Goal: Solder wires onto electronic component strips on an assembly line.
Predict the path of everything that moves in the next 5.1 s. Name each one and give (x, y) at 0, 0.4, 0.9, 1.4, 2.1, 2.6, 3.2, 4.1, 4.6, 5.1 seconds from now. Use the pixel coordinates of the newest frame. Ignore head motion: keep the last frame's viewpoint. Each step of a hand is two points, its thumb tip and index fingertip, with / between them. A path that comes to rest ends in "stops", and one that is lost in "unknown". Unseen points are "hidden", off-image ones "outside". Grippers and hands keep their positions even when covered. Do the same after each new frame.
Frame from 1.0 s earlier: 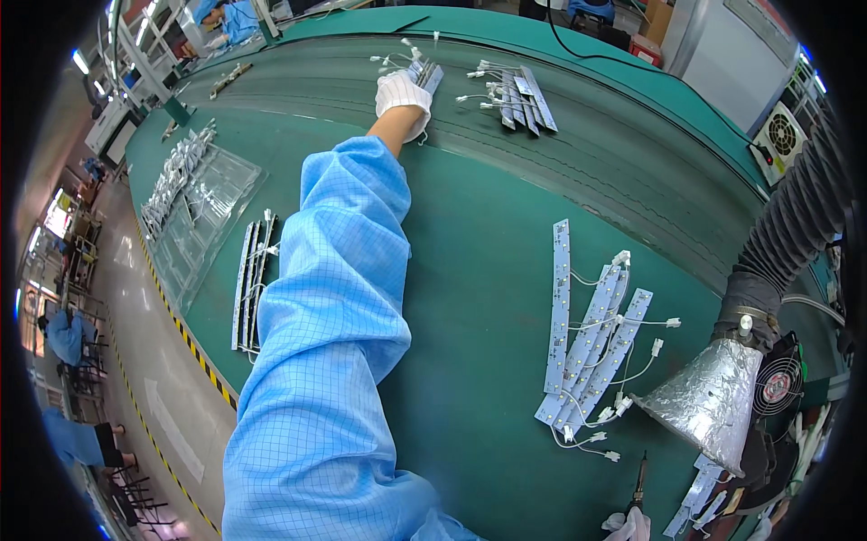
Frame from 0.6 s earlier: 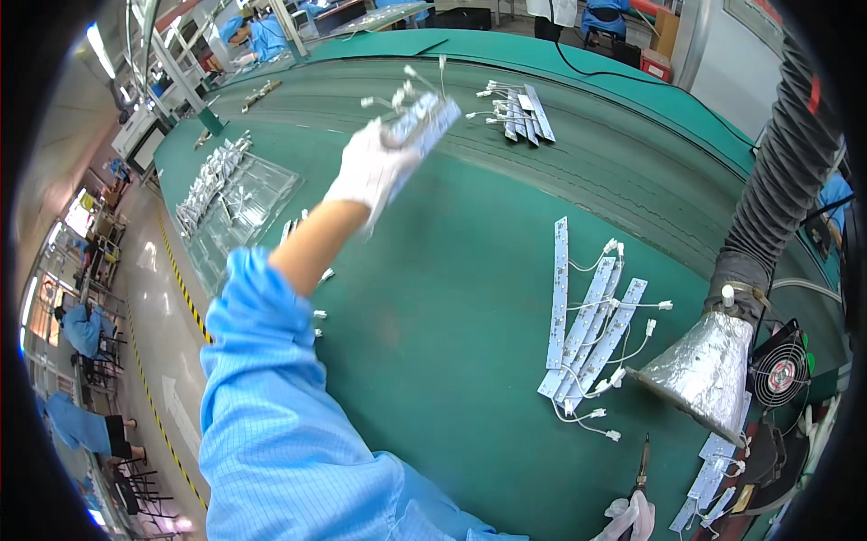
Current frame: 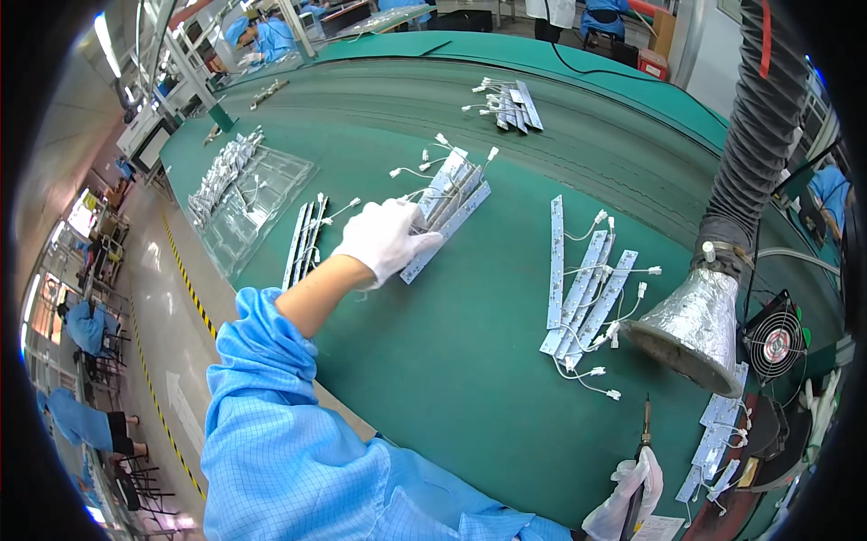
bundle of LED strips with white wires: (515, 105) (515, 105) (516, 101) (511, 102) (500, 82) (514, 155) (488, 253) (484, 273) stops
soldering iron with black handle: (641, 476) (646, 474) (646, 462) (646, 459) (635, 481) (635, 484) (640, 483) (643, 482) (646, 480) (633, 496)
small LED board with white wire: hidden hidden hidden hidden hidden hidden hidden hidden (481, 388) (580, 420)
left hand: (435, 239)/(416, 228) (546, 137)/(532, 135) (531, 113)/(509, 98) (525, 115)/(502, 103) (492, 73)/(492, 80) (490, 197)/(474, 178) (467, 293)/(452, 283) (460, 237)/(472, 227) (473, 377)/(462, 346) (581, 427)/(575, 408)
right hand: (642, 465)/(641, 450) (646, 464)/(646, 451) (641, 468)/(643, 456) (641, 465)/(645, 451) (632, 461)/(637, 448) (629, 468)/(643, 455) (638, 465)/(650, 446) (644, 464)/(652, 447) (646, 470)/(656, 449) (639, 493)/(652, 482)

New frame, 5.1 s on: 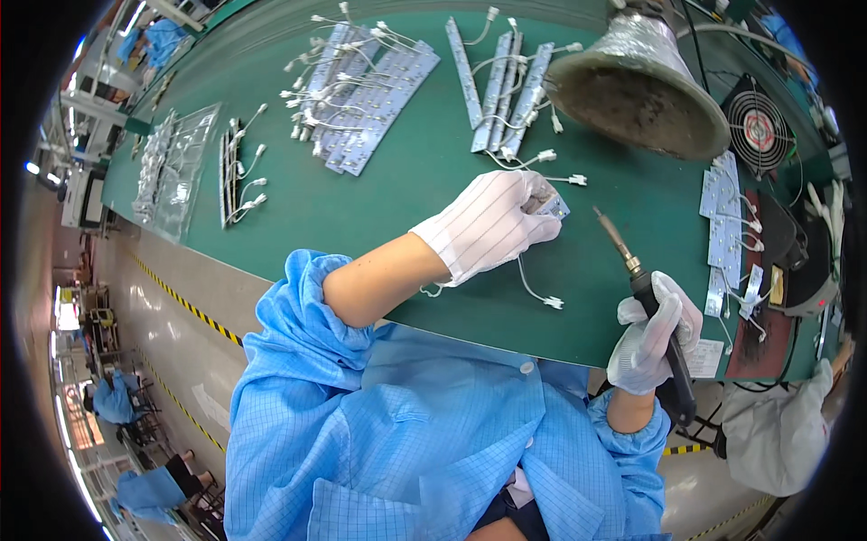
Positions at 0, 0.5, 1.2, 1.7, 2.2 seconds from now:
soldering iron with black handle: (650, 304) (630, 310) stops
left hand: (550, 226)/(537, 211) (558, 246)/(551, 223) stops
right hand: (656, 299)/(668, 281) (639, 306)/(639, 285) (643, 304)/(640, 278) (640, 308)/(642, 285) (631, 310)/(633, 295)

